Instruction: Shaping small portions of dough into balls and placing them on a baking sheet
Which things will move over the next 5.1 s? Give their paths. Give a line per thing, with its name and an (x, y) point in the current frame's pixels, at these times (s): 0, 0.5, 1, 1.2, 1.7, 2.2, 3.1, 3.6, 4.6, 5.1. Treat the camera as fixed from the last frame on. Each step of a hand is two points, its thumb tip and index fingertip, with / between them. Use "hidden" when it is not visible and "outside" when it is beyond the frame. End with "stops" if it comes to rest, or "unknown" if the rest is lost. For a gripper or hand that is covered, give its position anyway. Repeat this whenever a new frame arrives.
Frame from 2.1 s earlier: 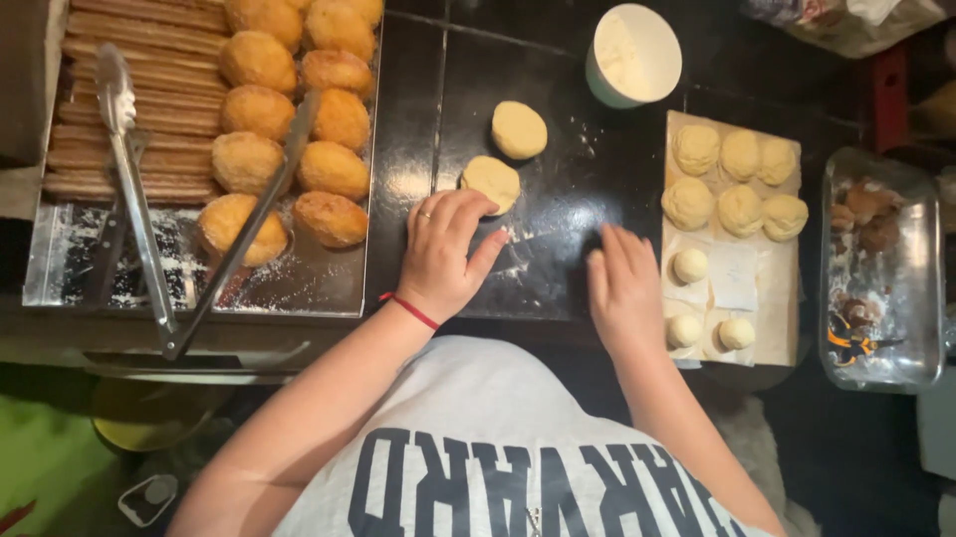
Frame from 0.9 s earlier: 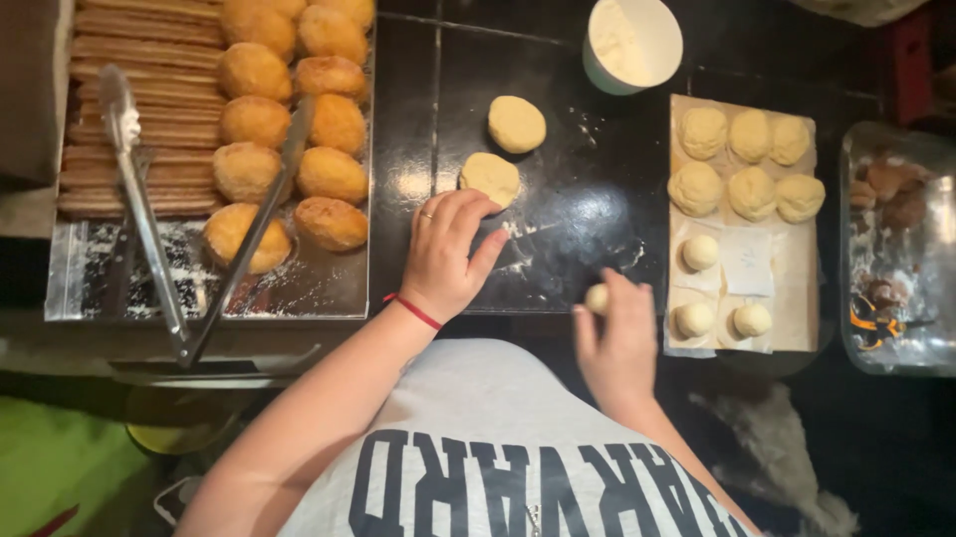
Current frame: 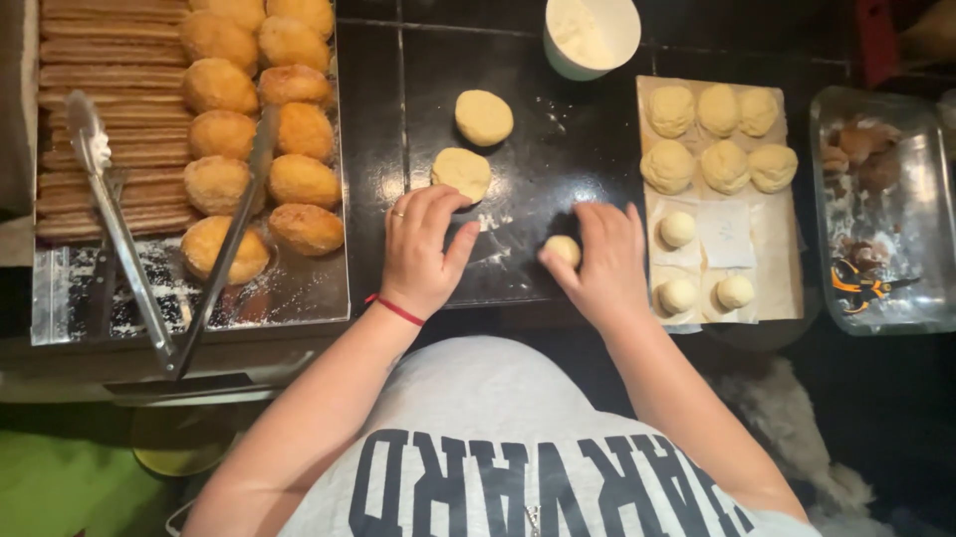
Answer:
small dough ball: (562, 252) (586, 264) (553, 240) (558, 241) (570, 242) (583, 244) hidden hidden (583, 231) (592, 217)
left hand: (478, 226)/(468, 204) (582, 276)/(592, 256) (568, 243)/(548, 194) (611, 280)/(605, 235) (607, 288)/(600, 242) (591, 250)/(577, 206) (680, 255)/(694, 208) (637, 290)/(646, 250) (589, 238)/(579, 206) (609, 220)/(596, 176)
right hand: (542, 255)/(577, 206) (746, 329)/(767, 295) (845, 391)/(857, 362) (851, 393)/(862, 369) (858, 399)/(867, 373) (869, 400)/(876, 375) (872, 392)/(879, 368) (876, 404)/(882, 383) (862, 406)/(865, 382) (863, 403)/(868, 377)

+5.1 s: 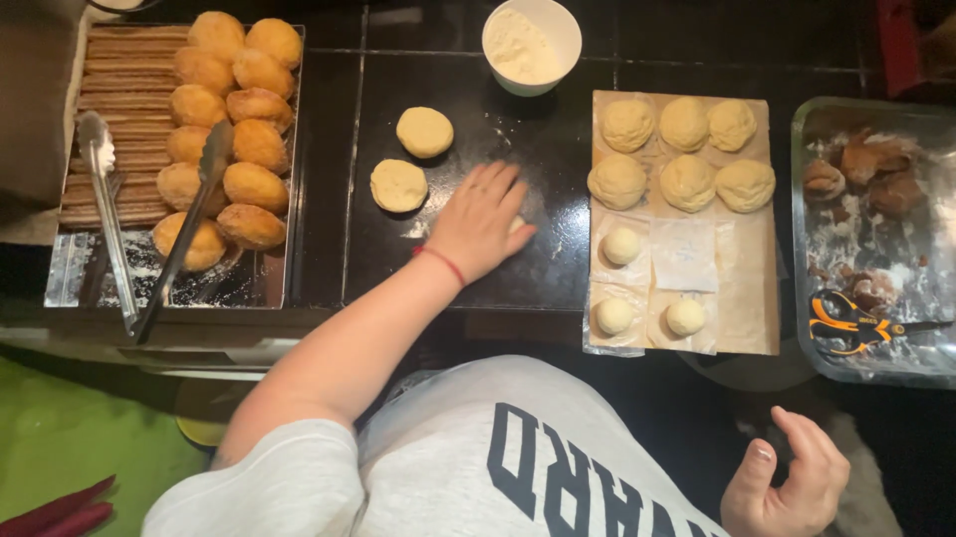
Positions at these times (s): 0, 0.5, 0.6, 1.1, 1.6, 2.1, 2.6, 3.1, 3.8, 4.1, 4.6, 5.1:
small dough ball: (517, 225) hidden hidden hidden hidden hidden (508, 226) (508, 236) (481, 262) hidden hidden hidden
left hand: (534, 229)/(520, 185) (555, 228)/(562, 189) (529, 222)/(525, 179) (557, 227)/(562, 197) (555, 267)/(564, 233) (497, 272)/(515, 235) (522, 243)/(512, 201) (506, 247)/(512, 218) (471, 268)/(496, 244) (515, 241)/(515, 213) (498, 262)/(498, 223) (521, 269)/(509, 223)
right hand: (766, 442)/(785, 415) (754, 434)/(769, 408) (753, 434)/(768, 409) (749, 420)/(761, 392) (739, 404)/(751, 378) (742, 417)/(754, 391) (731, 418)/(744, 393) (726, 409)/(738, 383) (719, 416)/(729, 385) (708, 414)/(717, 384) (710, 410)/(719, 382) (715, 424)/(726, 396)

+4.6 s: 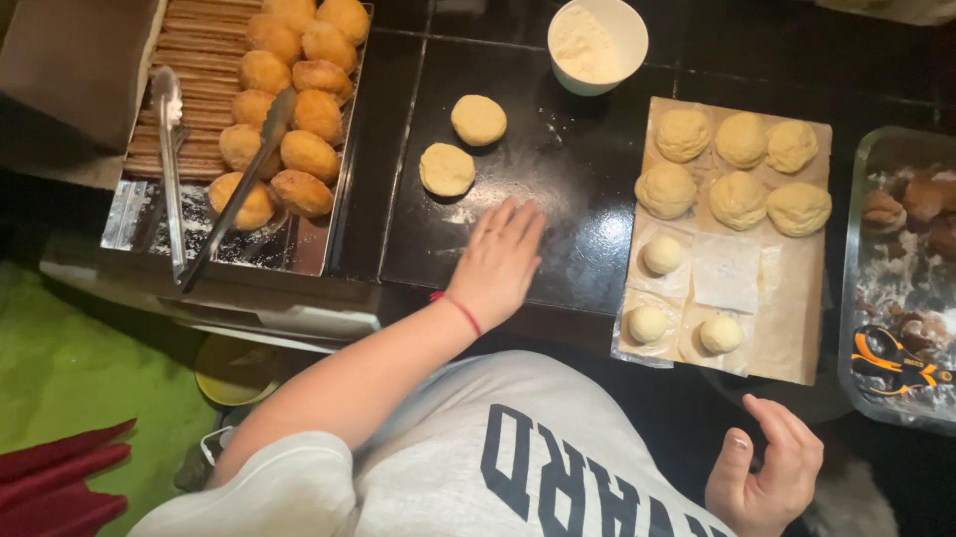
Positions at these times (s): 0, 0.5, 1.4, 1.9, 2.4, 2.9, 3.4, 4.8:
left hand: (537, 256)/(542, 217) (559, 266)/(552, 218) (584, 228)/(598, 189) (590, 250)/(597, 215) (563, 285)/(585, 248) (534, 276)/(556, 235) (554, 251)/(556, 209) (551, 254)/(550, 227)
right hand: (743, 428)/(755, 402) (746, 443)/(760, 417) (744, 450)/(761, 420) (763, 470)/(780, 443) (755, 463)/(774, 436) (748, 461)/(763, 435) (739, 456)/(753, 429) (754, 464)/(763, 436)

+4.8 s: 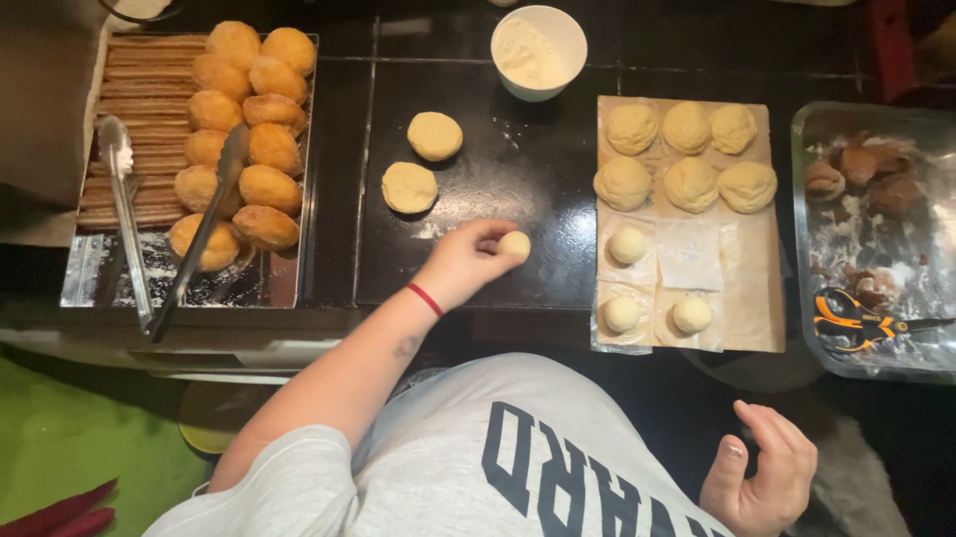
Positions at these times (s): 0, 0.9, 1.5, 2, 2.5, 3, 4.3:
small dough ball: (514, 245) (706, 256) (699, 250) stops
pale piece of dough: (409, 188) (409, 188) (409, 188) (418, 180) (478, 237) (441, 217) (416, 270)
left hand: (521, 258)/(518, 231) (709, 264)/(723, 247) (541, 210)/(545, 176) (408, 199)/(414, 183) (470, 253)/(483, 239) (421, 229)/(426, 210) (376, 274)/(383, 255)
right hand: (737, 436)/(743, 408) (850, 495)/(853, 465) (840, 453)/(841, 418) (750, 388)/(755, 355) (710, 387)/(719, 356) (646, 360)/(648, 333) (434, 305)/(420, 278)

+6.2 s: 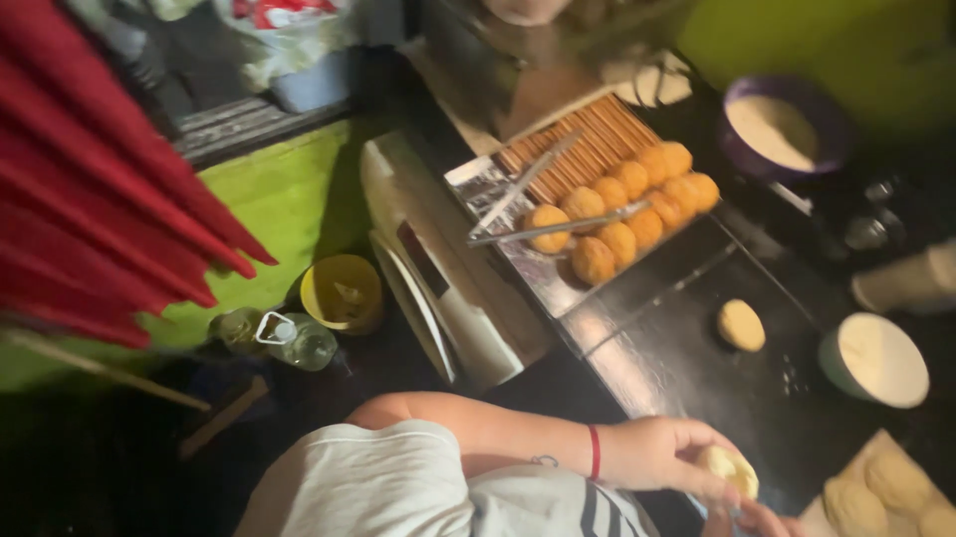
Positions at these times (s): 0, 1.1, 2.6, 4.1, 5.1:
pale piece of dough: (727, 473) (731, 491) (720, 476) (769, 517) (698, 453)
left hand: (729, 495)/(742, 464) (724, 463)/(743, 465) (736, 458)/(730, 486) (814, 499)/(793, 525) (716, 367)/(737, 346)
right hand: (715, 493)/(737, 498) (738, 516)/(760, 487) (711, 496)/(756, 482) (763, 531)/(776, 499) (694, 469)/(714, 446)

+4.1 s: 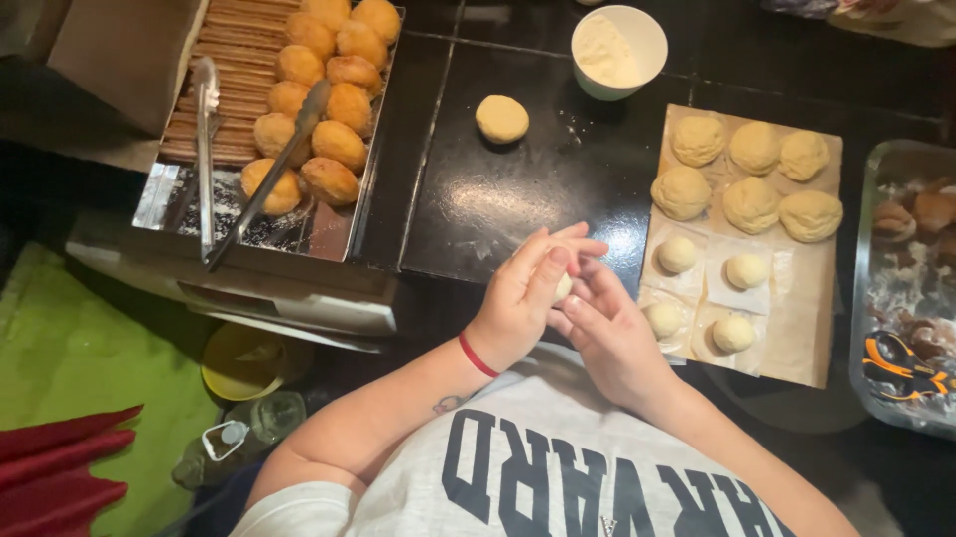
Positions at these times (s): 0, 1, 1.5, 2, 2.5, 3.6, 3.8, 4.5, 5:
pale piece of dough: (559, 286) (519, 264) hidden hidden hidden (522, 255) hidden hidden hidden
left hand: (562, 250)/(573, 279) (403, 217)/(438, 168) (375, 229)/(390, 207) (357, 238)/(375, 228) (348, 241)/(365, 239) (371, 260)/(383, 258) (404, 266)/(416, 262) (415, 281)/(431, 279) (437, 294)/(449, 293)
right hand: (566, 299)/(567, 261) (523, 281)/(527, 246) (471, 237)/(468, 207) (463, 254)/(458, 227) (463, 261)/(462, 231) (509, 262)/(524, 226) (444, 239)/(451, 212) (506, 211)/(512, 181) (502, 225)/(510, 194)

